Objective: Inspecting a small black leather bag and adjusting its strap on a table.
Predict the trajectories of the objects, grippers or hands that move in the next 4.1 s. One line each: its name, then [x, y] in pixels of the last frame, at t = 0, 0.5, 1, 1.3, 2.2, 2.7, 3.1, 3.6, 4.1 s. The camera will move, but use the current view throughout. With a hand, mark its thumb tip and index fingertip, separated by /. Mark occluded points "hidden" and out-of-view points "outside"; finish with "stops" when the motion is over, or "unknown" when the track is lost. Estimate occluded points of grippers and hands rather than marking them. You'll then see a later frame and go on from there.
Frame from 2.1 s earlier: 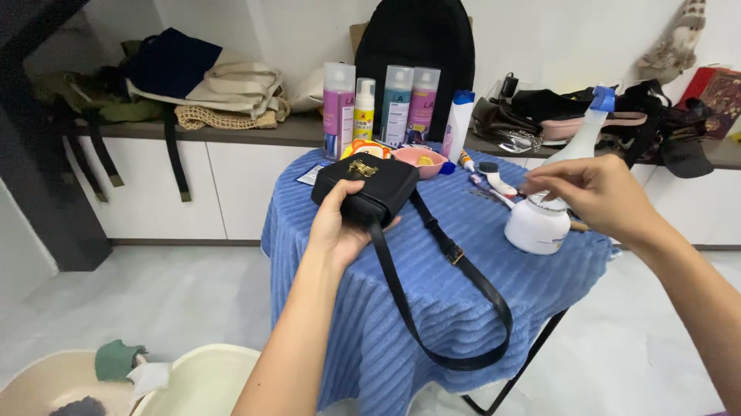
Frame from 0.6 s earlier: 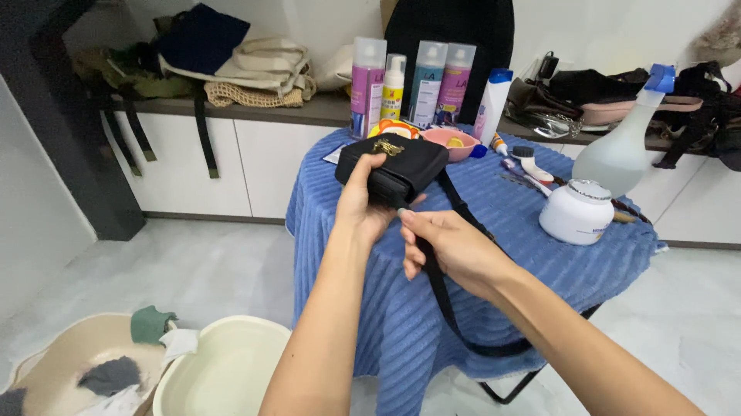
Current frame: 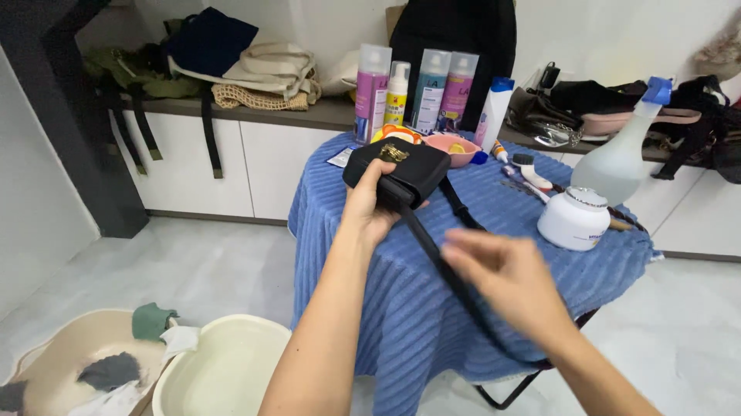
left hand: [401, 159]/[381, 156] [406, 161]/[380, 160] [400, 161]/[382, 153] [402, 159]/[378, 160] [390, 163]/[380, 154] [395, 163]/[376, 162] [406, 156]/[376, 152] [379, 153]/[371, 165] [369, 149]/[371, 167]
right hand: [440, 254]/[436, 243] [400, 196]/[401, 230] [448, 258]/[449, 295] [423, 197]/[394, 230] [432, 242]/[450, 279] [428, 199]/[400, 228] [400, 203]/[406, 236] [455, 242]/[465, 277] [466, 239]/[461, 236]

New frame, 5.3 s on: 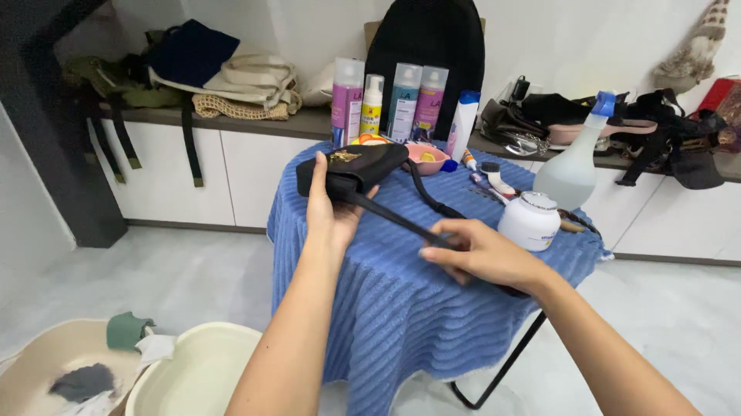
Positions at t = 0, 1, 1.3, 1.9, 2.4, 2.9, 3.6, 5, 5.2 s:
left hand: [323, 150]/[345, 166] [387, 185]/[397, 181] [386, 182]/[401, 184] [385, 178]/[407, 192] [389, 180]/[406, 187] [389, 177]/[404, 183] [388, 176]/[404, 183] [378, 175]/[403, 212] [377, 173]/[398, 215]
right hand: [428, 256]/[427, 256] [483, 174]/[507, 192] [516, 204]/[547, 235] [508, 204]/[557, 218] [524, 198]/[540, 189] [470, 193]/[478, 179] [481, 173]/[477, 172] [482, 268]/[473, 267] [509, 280]/[500, 273]

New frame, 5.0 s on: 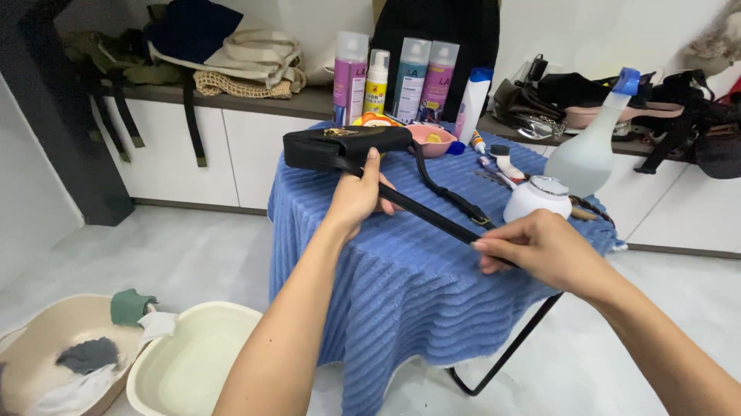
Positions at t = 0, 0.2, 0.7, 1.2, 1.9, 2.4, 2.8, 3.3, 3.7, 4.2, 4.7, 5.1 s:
left hand: [375, 151]/[401, 191] [372, 149]/[394, 194] [383, 154]/[392, 192] [374, 152]/[388, 178] [376, 152]/[389, 185] [378, 153]/[389, 187] [382, 157]/[390, 191] [374, 154]/[387, 185] [371, 156]/[384, 184] [386, 157]/[391, 195] [378, 150]/[379, 189] [378, 153]/[381, 193]
right hand: [479, 251]/[470, 250] [508, 264]/[499, 256] [388, 195]/[395, 217] [490, 241]/[501, 273] [402, 203]/[408, 201] [485, 235]/[501, 257] [405, 206]/[409, 200] [437, 234]/[440, 247] [476, 256]/[483, 269] [383, 199]/[388, 218] [494, 259]/[500, 287] [445, 249]/[456, 242]

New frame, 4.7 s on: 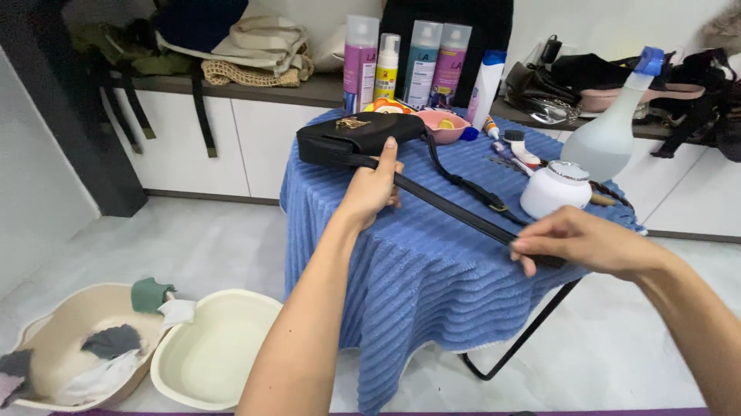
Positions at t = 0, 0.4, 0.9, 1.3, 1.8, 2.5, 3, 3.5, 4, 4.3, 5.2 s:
small black leather bag with strap: [359, 136] [359, 136] [356, 136] [355, 135] [361, 147] [369, 139] [402, 139] [402, 135] [394, 135] [392, 137] [387, 136]
left hand: [393, 138]/[394, 177] [392, 141]/[395, 182] [387, 143]/[397, 177] [372, 131]/[388, 162] [378, 201]/[345, 242] [364, 188]/[340, 113] [365, 176]/[377, 125] [450, 161]/[430, 178] [411, 169]/[412, 171] [409, 161]/[408, 172] [409, 159]/[402, 173]
right hand: [513, 247]/[518, 275] [462, 238]/[473, 230] [430, 203]/[438, 206] [496, 213]/[506, 231] [461, 187]/[467, 211] [483, 209]/[478, 204] [482, 211]/[482, 224] [431, 191]/[440, 201] [552, 157]/[570, 164] [537, 187]/[563, 178] [535, 153]/[529, 154]

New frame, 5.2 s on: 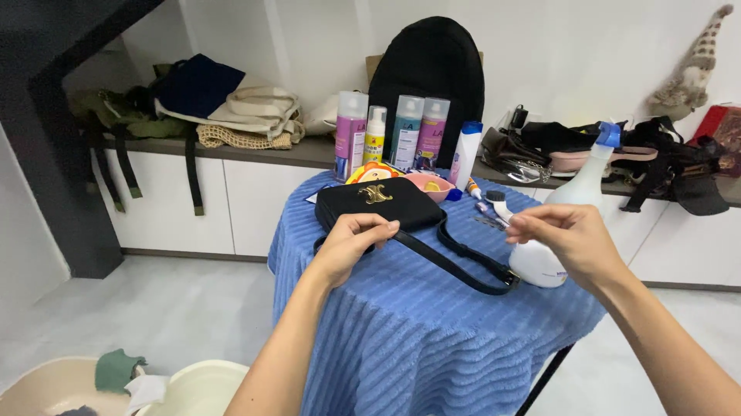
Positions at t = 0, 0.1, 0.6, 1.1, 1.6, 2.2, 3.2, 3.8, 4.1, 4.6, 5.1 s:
left hand: [399, 226]/[393, 239] [399, 226]/[393, 239] [400, 227]/[397, 234] [400, 227]/[399, 232] [406, 236]/[401, 240] stops
right hand: [516, 220]/[511, 220] [511, 226]/[506, 220] [481, 222]/[486, 224] [441, 210]/[433, 215] [412, 255]/[418, 280] [464, 279]/[454, 263] [468, 282]/[452, 297] [406, 244]/[425, 262] [458, 245]/[474, 267] [411, 258]/[410, 249] [453, 275]/[470, 284]

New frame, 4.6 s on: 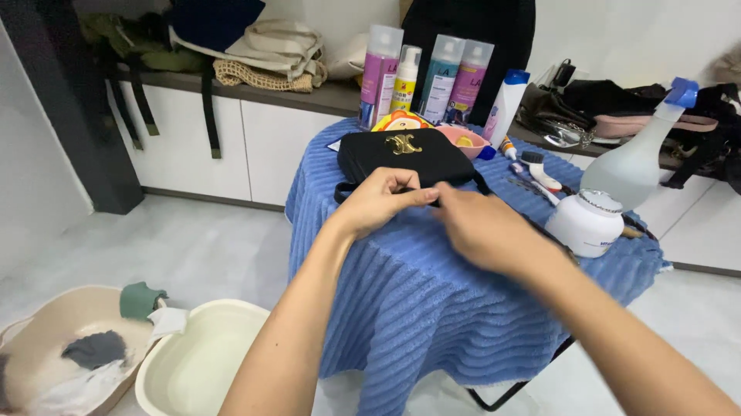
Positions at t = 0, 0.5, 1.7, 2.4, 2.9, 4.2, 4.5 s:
left hand: [438, 194]/[421, 202] [440, 199]/[427, 206] [441, 196]/[418, 205] [452, 224]/[442, 220] [455, 206]/[448, 223] [464, 207]/[462, 218] [464, 210]/[463, 218]
right hand: [443, 218]/[443, 209] [488, 239]/[504, 250] [523, 259]/[529, 274] [453, 216]/[451, 219] [522, 194]/[525, 189] [583, 209]/[609, 200] [605, 196]/[603, 199]

